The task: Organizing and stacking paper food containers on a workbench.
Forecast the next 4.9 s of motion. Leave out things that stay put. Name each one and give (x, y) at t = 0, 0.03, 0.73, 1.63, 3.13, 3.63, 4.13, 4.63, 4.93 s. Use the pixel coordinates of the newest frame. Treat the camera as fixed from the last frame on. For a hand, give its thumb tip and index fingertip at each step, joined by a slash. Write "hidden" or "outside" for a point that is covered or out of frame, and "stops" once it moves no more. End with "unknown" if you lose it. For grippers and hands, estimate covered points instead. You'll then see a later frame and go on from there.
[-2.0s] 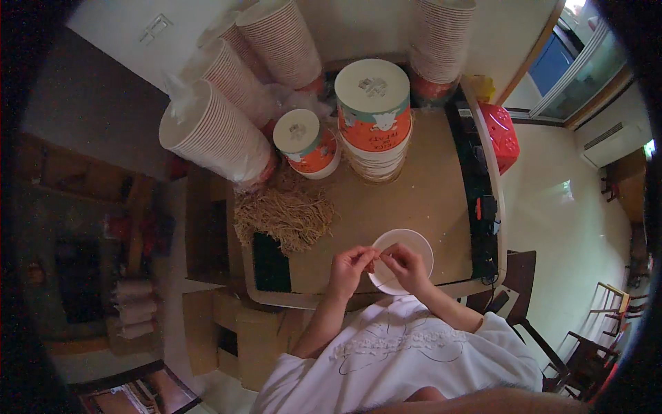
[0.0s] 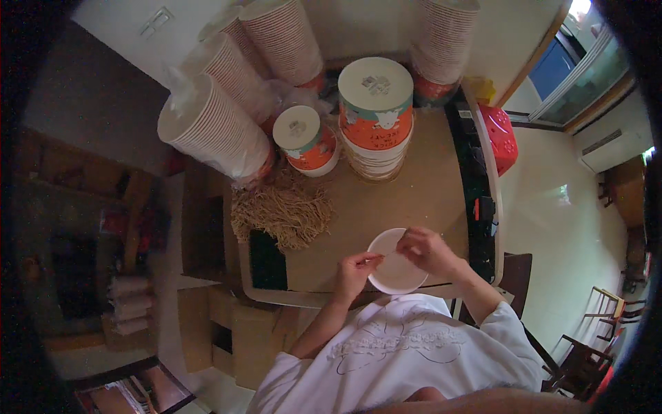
left hand: (379, 260)/(379, 256) (377, 259)/(377, 255) (379, 262)/(378, 260) (383, 258)/(382, 255) (381, 254)/(381, 254) (381, 254)/(382, 249) (373, 251)/(373, 242) (359, 235)/(362, 227) (369, 233)/(377, 228)
right hand: (404, 253)/(404, 249) (409, 249)/(409, 244) (395, 263)/(394, 257) (392, 253)/(388, 251) (390, 254)/(392, 252) (391, 247)/(389, 245) (382, 253)/(381, 251) (391, 245)/(389, 249) (388, 244)/(387, 246)

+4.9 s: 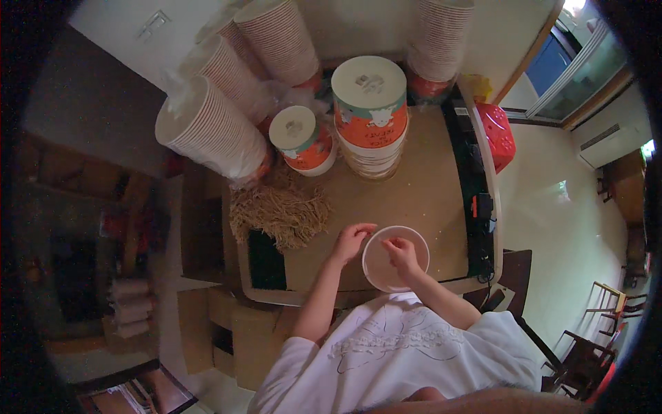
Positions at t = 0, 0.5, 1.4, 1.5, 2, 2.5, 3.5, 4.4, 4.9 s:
paper bucket with white interior: (395, 259) (397, 259) (395, 259) (395, 259) (396, 259) (396, 259) (399, 260) (398, 265) (400, 275)
left hand: (367, 231)/(374, 227) (377, 241)/(375, 247) (365, 230)/(368, 225) (367, 230)/(371, 225) (370, 235)/(378, 230) (369, 236)/(377, 230) (374, 236)/(378, 234) (381, 236)/(374, 231) (396, 254)/(387, 250)
right hand: (385, 242)/(384, 244) (384, 248)/(383, 248) (386, 241)/(384, 242) (385, 240)/(383, 240) (384, 238)/(380, 237) (383, 237)/(380, 236) (384, 239)/(381, 239) (383, 231)/(384, 230) (390, 238)/(391, 236)

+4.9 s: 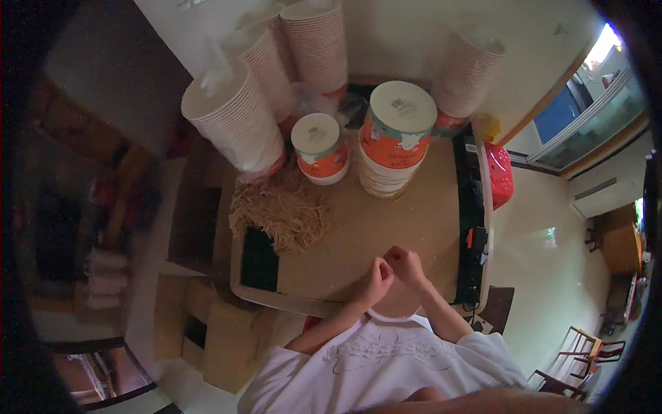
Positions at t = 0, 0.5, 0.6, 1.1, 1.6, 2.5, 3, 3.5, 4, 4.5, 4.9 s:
left hand: (393, 273)/(385, 268) (387, 257)/(385, 258) (386, 256)/(384, 257) (385, 257)/(383, 257) (384, 257)/(385, 257) (377, 261)/(376, 259) (379, 259)/(380, 258) (373, 252)/(378, 255) (375, 253)/(378, 254) stops

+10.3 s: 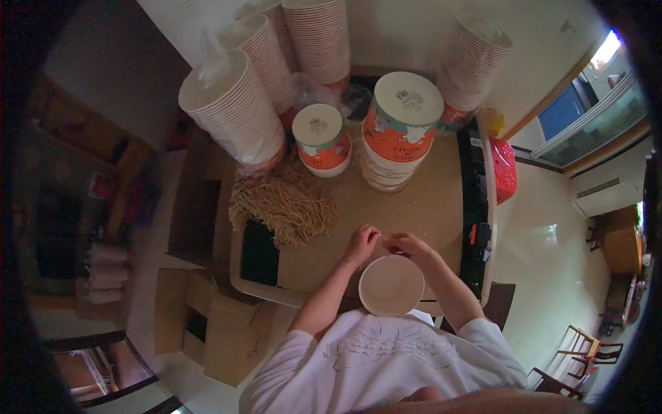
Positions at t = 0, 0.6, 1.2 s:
left hand: (377, 235)/(376, 234) (371, 238)/(368, 237) (379, 251)/(382, 242)

